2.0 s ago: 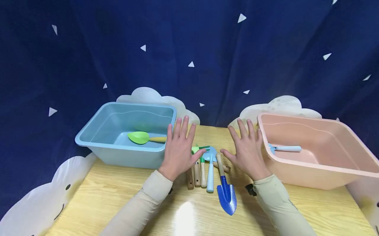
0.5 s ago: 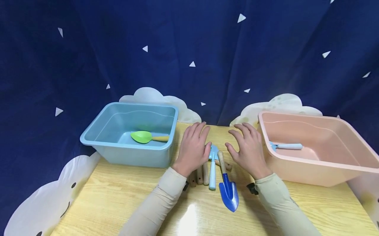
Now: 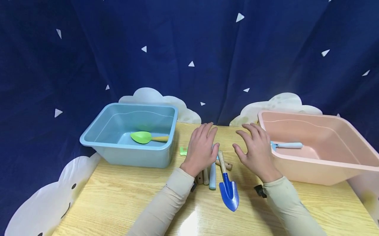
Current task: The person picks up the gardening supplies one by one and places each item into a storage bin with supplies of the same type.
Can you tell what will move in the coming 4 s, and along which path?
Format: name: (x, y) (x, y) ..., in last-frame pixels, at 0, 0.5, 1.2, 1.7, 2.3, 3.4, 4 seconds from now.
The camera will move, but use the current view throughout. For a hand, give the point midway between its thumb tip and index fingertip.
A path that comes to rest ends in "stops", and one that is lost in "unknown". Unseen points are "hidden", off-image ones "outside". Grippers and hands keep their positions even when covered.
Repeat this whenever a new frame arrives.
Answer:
left hand: (218, 135) (226, 136) (228, 140) (227, 150) (242, 156) (227, 158) (216, 160)
right hand: (238, 138) (263, 135) (305, 140) (310, 150) (307, 156) (308, 160) (303, 160)

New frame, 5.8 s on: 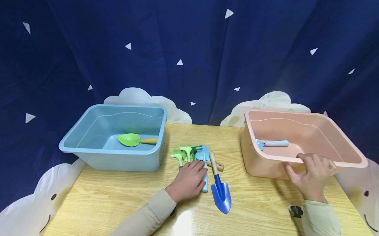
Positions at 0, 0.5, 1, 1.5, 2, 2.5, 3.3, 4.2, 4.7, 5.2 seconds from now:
light green hand fork with wooden handle: (180, 161) (180, 161) (180, 161) (181, 160) (186, 153) (182, 154) (178, 164) (185, 167) stops
light green rake with wooden handle: (188, 155) (188, 155) (188, 155) (188, 155) (196, 159) (202, 160) stops
dark green rake with pale wooden handle: (195, 153) (195, 153) (195, 153) (195, 153) (202, 158) (208, 159) stops
light blue toy shovel: (205, 166) (205, 166) (205, 166) (205, 166) (212, 160) (216, 162) stops
green garden fork with brown wooden handle: (209, 163) (209, 163) (209, 163) (209, 163) (210, 155) stops
left hand: (207, 175) (201, 173) (186, 168) (191, 166) (195, 161) (184, 162) (178, 171) (182, 174) stops

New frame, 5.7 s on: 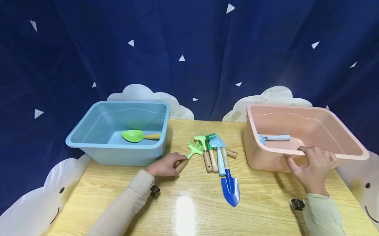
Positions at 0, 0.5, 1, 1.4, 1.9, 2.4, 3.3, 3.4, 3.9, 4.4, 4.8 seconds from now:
light green hand fork with wooden handle: (188, 158) (187, 160) (186, 162) (187, 163) (188, 164) (186, 163) (191, 153) (192, 152) (204, 141) (215, 134) (220, 128)
left hand: (184, 166) (184, 169) (182, 171) (182, 171) (183, 173) (182, 171) (188, 162) (189, 161) (200, 150) (212, 143) (216, 137)

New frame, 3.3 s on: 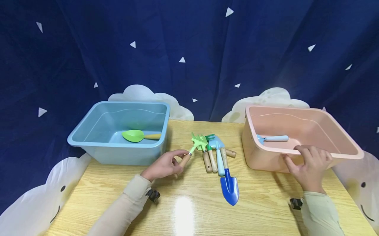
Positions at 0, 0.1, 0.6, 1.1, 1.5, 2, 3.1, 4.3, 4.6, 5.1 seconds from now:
light green hand fork with wooden handle: (191, 153) (192, 151) (203, 140) (215, 133) (219, 127) (225, 116) (266, 113) (287, 118) (286, 117) (286, 120)
left hand: (188, 161) (189, 160) (199, 149) (211, 142) (215, 137) (221, 124) (259, 122) (276, 125) stops

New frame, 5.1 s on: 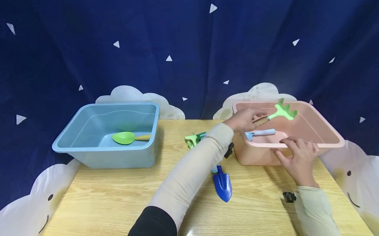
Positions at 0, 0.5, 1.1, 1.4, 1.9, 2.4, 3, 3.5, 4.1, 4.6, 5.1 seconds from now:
light green hand fork with wooden handle: (274, 115) (268, 138) stops
light green rake with wooden handle: (192, 140) (192, 140) (192, 140) (192, 140) (192, 140) (192, 140) (196, 152) (194, 152) (191, 151) (190, 150) (182, 137)
dark green rake with pale wooden handle: (201, 136) (201, 136) (201, 136) (201, 136) (201, 136) (201, 136) (201, 136) (201, 136) (201, 136) (201, 136) (199, 149)
light blue toy shovel: (214, 170) (214, 170) (214, 170) (214, 170) (214, 170) (214, 170) (214, 170) (214, 170) (214, 170) (214, 170) (201, 152)
left hand: (263, 120) (239, 112) (210, 119) (202, 126) (191, 133) (194, 142) (202, 153) (199, 154) (195, 149) (196, 149) (185, 140)

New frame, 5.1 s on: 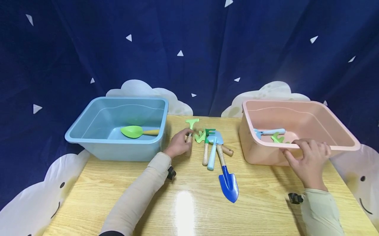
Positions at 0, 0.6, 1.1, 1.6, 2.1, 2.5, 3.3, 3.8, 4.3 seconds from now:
light green rake with wooden handle: (190, 134) (194, 141) (193, 143) (188, 148) (187, 151) stops
green garden fork with brown wooden handle: (213, 144) (216, 145) (220, 148) stops
left hand: (193, 137) (196, 142) (192, 147) (186, 153) (186, 159) stops

